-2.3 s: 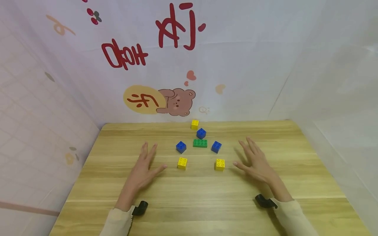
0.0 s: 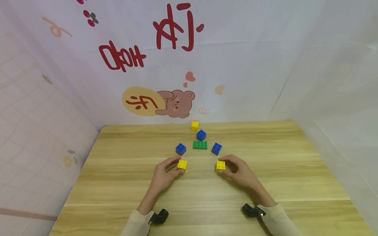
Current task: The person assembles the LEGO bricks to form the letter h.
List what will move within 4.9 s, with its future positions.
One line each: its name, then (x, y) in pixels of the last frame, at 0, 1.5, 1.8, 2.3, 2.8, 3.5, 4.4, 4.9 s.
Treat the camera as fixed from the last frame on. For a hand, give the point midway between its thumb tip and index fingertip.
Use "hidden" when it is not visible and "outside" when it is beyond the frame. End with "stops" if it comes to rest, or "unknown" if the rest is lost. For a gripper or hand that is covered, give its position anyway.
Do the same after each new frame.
yellow square LEGO brick: (182, 166) (188, 163) (189, 163) (191, 162) (194, 160) (196, 159) hidden hidden
yellow square LEGO brick: (220, 167) (216, 164) (214, 164) (211, 161) (208, 158) (204, 155) (197, 156) (196, 155)
left hand: (181, 165) (187, 164) (188, 164) (190, 162) (193, 161) (197, 160) stops
right hand: (220, 168) (215, 166) (213, 166) (210, 163) (207, 160) (202, 156) (195, 157) (195, 156)

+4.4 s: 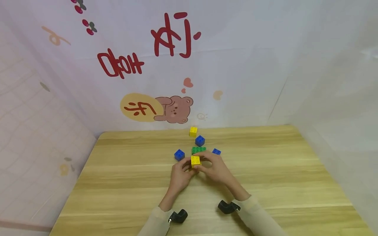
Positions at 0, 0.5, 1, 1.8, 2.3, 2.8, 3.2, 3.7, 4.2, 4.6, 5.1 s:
left hand: (197, 165) (197, 163) (197, 163) (197, 163) (197, 163) (196, 163) (197, 162) (194, 163) (187, 159) (178, 154) (179, 153)
right hand: (193, 163) (194, 161) (195, 160) (195, 160) (196, 159) (195, 159) (195, 157) (198, 155) (209, 153) (215, 151) (214, 151)

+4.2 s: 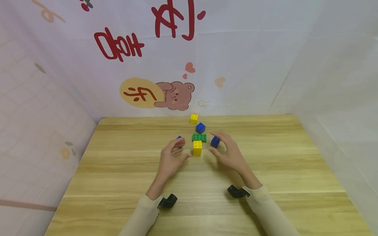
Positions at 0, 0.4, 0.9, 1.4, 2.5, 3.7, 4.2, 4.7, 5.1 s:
blue square LEGO brick: (180, 140) (180, 140) (180, 142) (179, 142) (181, 145) (184, 154) (186, 157) (188, 160) (192, 163)
blue square LEGO brick: (215, 142) (215, 142) (215, 142) (216, 142) (215, 146) (211, 153) (209, 156) (207, 159) (206, 162)
left hand: (188, 148) (178, 142) (179, 141) (180, 142) (182, 147) (184, 155) (187, 159) (189, 162) (193, 164)
right hand: (210, 141) (216, 140) (215, 140) (215, 142) (213, 147) (209, 154) (207, 157) (204, 161) (204, 164)

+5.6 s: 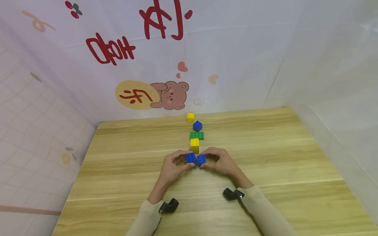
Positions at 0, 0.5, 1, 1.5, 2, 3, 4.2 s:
blue square LEGO brick: (191, 159) (192, 158) (196, 159) (198, 159) (198, 159) (198, 160) (201, 156)
left hand: (193, 160) (194, 160) (196, 161) (199, 161) (199, 161) (199, 163) (180, 151)

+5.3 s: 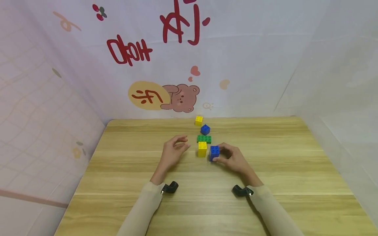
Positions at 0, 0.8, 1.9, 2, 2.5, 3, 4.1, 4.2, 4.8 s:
left hand: (188, 141) (199, 136) (200, 140) (199, 140) (198, 141) (196, 141) (197, 139) stops

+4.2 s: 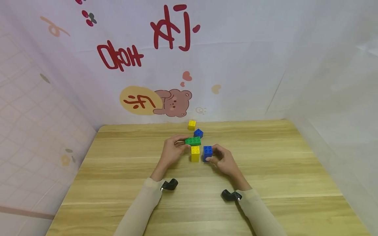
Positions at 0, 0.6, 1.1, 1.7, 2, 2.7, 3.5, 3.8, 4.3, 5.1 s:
green rectangular LEGO plate: (193, 142) (195, 141) (198, 144) (200, 146) stops
left hand: (189, 143) (191, 142) (194, 145) (196, 147) stops
right hand: (207, 156) (208, 156) (207, 156) (207, 156) (207, 155) (207, 156) (209, 149) (205, 147) stops

